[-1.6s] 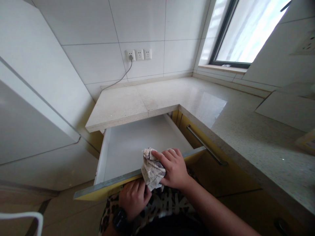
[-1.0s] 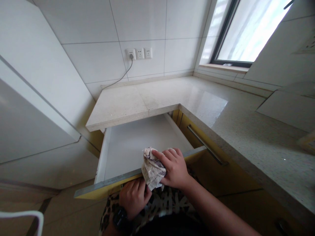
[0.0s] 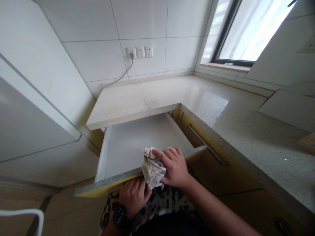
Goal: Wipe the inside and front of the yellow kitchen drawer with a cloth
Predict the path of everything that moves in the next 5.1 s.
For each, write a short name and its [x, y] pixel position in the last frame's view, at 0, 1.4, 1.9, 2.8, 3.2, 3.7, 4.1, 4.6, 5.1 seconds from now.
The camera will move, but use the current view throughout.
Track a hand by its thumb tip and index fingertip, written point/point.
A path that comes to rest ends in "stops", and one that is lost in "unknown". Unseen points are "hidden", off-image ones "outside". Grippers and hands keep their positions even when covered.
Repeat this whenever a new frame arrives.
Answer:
crumpled white patterned cloth: [153, 168] [153, 168] [161, 167] [175, 157] stops
right hand: [153, 175]/[153, 149] [153, 176]/[153, 149] [163, 173]/[160, 149] [176, 162]/[174, 143] stops

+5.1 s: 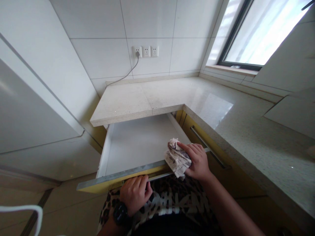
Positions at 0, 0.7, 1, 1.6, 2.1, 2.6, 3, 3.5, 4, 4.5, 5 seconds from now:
crumpled white patterned cloth: [177, 158] [188, 151] [183, 151] [161, 162] [162, 163] stops
right hand: [179, 163]/[178, 144] [189, 156]/[188, 139] [184, 156]/[184, 139] [162, 169]/[162, 147] stops

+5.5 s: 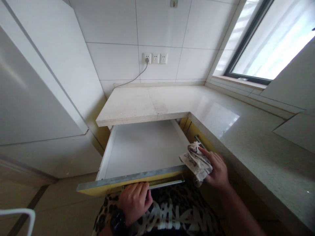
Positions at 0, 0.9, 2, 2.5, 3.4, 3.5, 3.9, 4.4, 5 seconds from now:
crumpled white patterned cloth: [197, 163] [174, 169] stops
right hand: [200, 167]/[200, 150] [175, 175]/[176, 154] stops

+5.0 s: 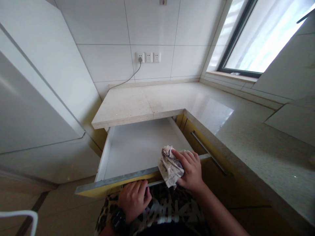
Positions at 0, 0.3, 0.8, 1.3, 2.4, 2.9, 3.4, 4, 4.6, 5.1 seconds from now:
crumpled white patterned cloth: [171, 166] [171, 166] [171, 166] [171, 166] [140, 169] [87, 184] [128, 173] [185, 153] [171, 157] [133, 173]
right hand: [173, 172]/[173, 152] [172, 172]/[173, 152] [172, 172]/[173, 151] [172, 172]/[173, 151] [144, 173]/[142, 155] [85, 186]/[96, 172] [127, 172]/[124, 159] [186, 157]/[182, 141] [172, 159]/[168, 146] [132, 172]/[134, 159]

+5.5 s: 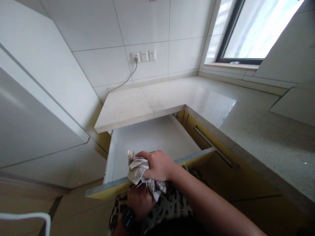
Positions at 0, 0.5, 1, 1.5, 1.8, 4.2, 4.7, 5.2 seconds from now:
crumpled white patterned cloth: [140, 172] [154, 164] [181, 151] [181, 151] [181, 151] [111, 181] [111, 178] [142, 170]
left hand: [153, 187]/[149, 189] [152, 187]/[154, 183] stops
right hand: [140, 174]/[137, 157] [154, 166]/[149, 152] [183, 152]/[175, 141] [183, 152]/[176, 141] [182, 151]/[176, 142] [106, 185]/[114, 170] [109, 185]/[113, 168] [142, 171]/[137, 157]

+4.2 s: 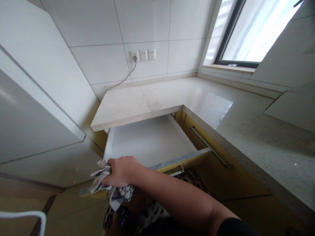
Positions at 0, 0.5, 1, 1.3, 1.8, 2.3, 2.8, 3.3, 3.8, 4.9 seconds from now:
crumpled white patterned cloth: [106, 180] [106, 177] [138, 169] [177, 153] [163, 160] [138, 172] [177, 153] [177, 152] [129, 174] [190, 140]
right hand: [101, 184]/[110, 170] [104, 184]/[108, 167] [138, 170]/[134, 156] [178, 155]/[172, 142] [164, 161]/[160, 149] [138, 177]/[137, 156] [179, 155]/[173, 142] [178, 153]/[175, 142] [128, 180]/[131, 160] [191, 145]/[196, 132]

